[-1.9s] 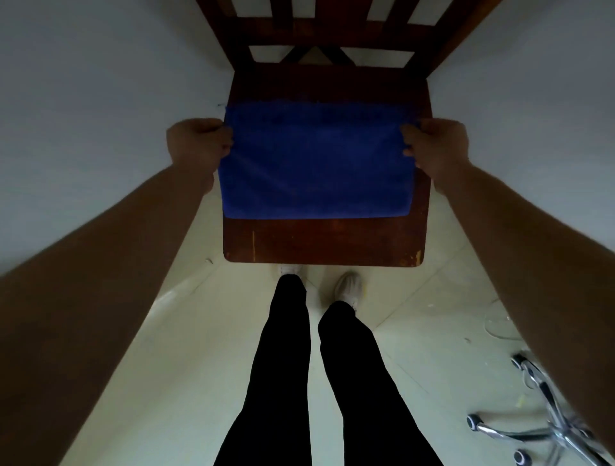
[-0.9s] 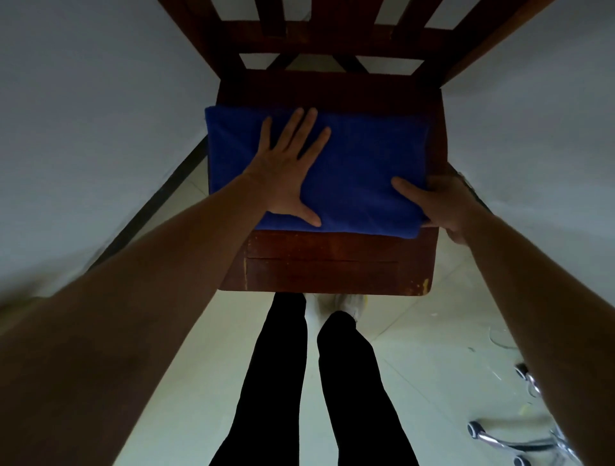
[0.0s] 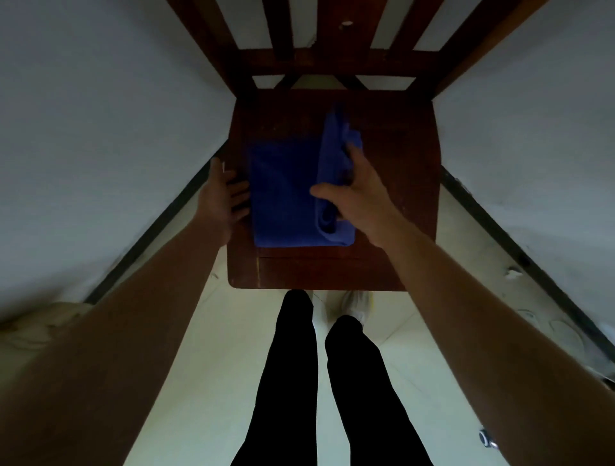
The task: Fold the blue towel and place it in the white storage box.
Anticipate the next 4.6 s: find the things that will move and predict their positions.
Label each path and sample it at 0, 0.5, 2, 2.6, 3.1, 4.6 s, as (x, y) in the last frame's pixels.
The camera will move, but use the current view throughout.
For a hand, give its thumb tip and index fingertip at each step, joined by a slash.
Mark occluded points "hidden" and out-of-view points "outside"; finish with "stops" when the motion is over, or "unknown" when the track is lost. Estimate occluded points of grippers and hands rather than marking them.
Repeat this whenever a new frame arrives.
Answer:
blue towel: (304, 190) (294, 192) hidden hidden hidden outside
left hand: (220, 159)/(240, 173) (242, 164)/(248, 176) unknown
right hand: (313, 189)/(335, 142) (322, 194)/(319, 177) unknown

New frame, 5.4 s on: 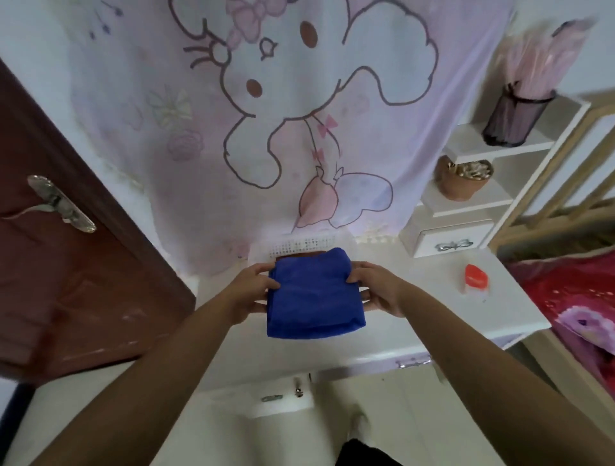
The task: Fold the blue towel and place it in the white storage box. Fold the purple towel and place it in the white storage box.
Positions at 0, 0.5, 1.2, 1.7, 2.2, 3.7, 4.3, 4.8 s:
blue towel: (314, 295) (303, 261) (301, 265) (300, 271) (300, 271) hidden hidden hidden
left hand: (279, 286)/(281, 268) (277, 264)/(273, 250) (296, 283)/(290, 251) (290, 300)/(292, 255) (354, 239)/(352, 203) unknown
right hand: (348, 282)/(338, 270) (327, 257)/(324, 248) (322, 278)/(313, 241) (321, 293)/(320, 250) (394, 236)/(423, 202) unknown

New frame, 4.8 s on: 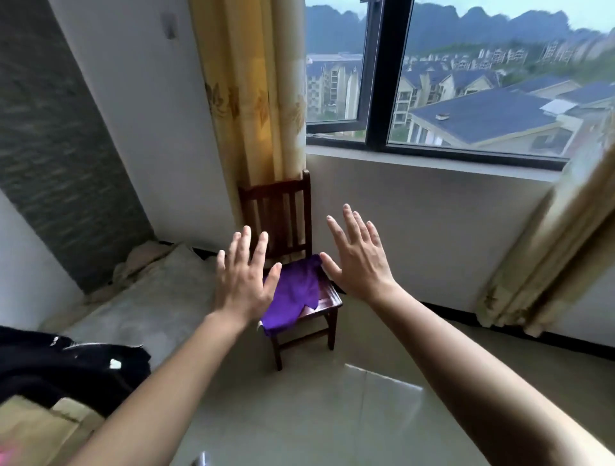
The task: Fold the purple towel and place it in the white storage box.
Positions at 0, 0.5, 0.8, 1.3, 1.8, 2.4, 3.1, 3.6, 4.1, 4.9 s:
purple towel: (291, 293) (291, 293) (291, 293) (291, 293) (288, 289) (295, 284) (289, 240) (293, 197) (285, 198) (292, 208)
left hand: (277, 266)/(263, 240) (272, 220)/(261, 213) (269, 218)/(258, 216) (257, 283)/(247, 285) (261, 291)/(249, 283) (268, 293)/(264, 290) (260, 230)/(258, 229) (251, 169)/(249, 167) (240, 159)/(241, 159) (245, 157)/(247, 156)
right hand: (323, 259)/(332, 223) (325, 212)/(332, 200) (309, 214)/(313, 208) (289, 291)/(294, 284) (285, 313)/(299, 312) (300, 285)/(315, 293) (309, 231)/(313, 228) (317, 165)/(318, 160) (332, 165)/(327, 155) (327, 149)/(322, 150)

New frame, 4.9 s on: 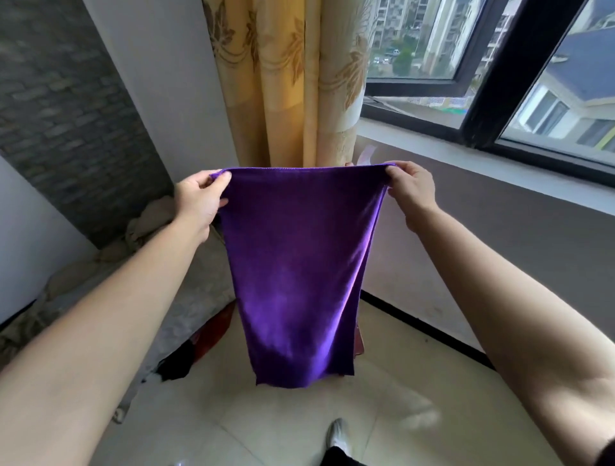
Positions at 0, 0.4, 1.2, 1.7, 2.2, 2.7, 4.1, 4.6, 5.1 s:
purple towel: (301, 269) (303, 228) (298, 336) (301, 340) (303, 314) (301, 324) (299, 316) (302, 259) (305, 331)
left hand: (228, 174)/(230, 173) (227, 162)/(232, 160) (256, 378)/(257, 389) (256, 381)/(261, 388) (256, 318)/(258, 318) (257, 298)/(257, 300) (253, 298)/(254, 297) (256, 270)/(258, 267) (268, 380)/(273, 379)
right hand: (387, 171)/(378, 169) (395, 161)/(384, 160) (393, 365)/(384, 361) (379, 367)/(371, 366) (345, 298)/(341, 298) (331, 288)/(331, 288) (337, 287)/(339, 286) (350, 254)/(350, 250) (358, 357)/(354, 355)

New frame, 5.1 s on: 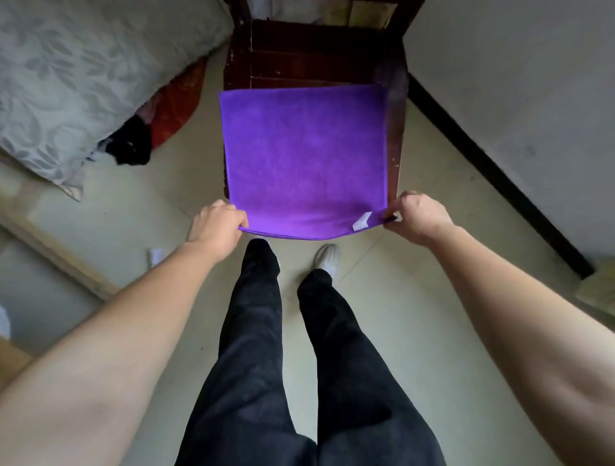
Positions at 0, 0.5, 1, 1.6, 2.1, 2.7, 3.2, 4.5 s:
purple towel: (306, 161) (304, 134) (304, 123) (312, 128) (322, 124) (275, 114) (268, 124) hidden
left hand: (234, 230)/(242, 228) (225, 114)/(220, 104) (226, 82)/(215, 79) (301, 160)/(309, 91) (321, 164)/(319, 93) (196, 88)/(219, 113) (239, 118)/(219, 107) unknown
right hand: (386, 226)/(380, 219) (388, 108)/(387, 107) (376, 81)/(382, 85) (367, 118)/(381, 127) (385, 116)/(394, 122) (243, 124)/(256, 92) (299, 125)/(305, 108) unknown

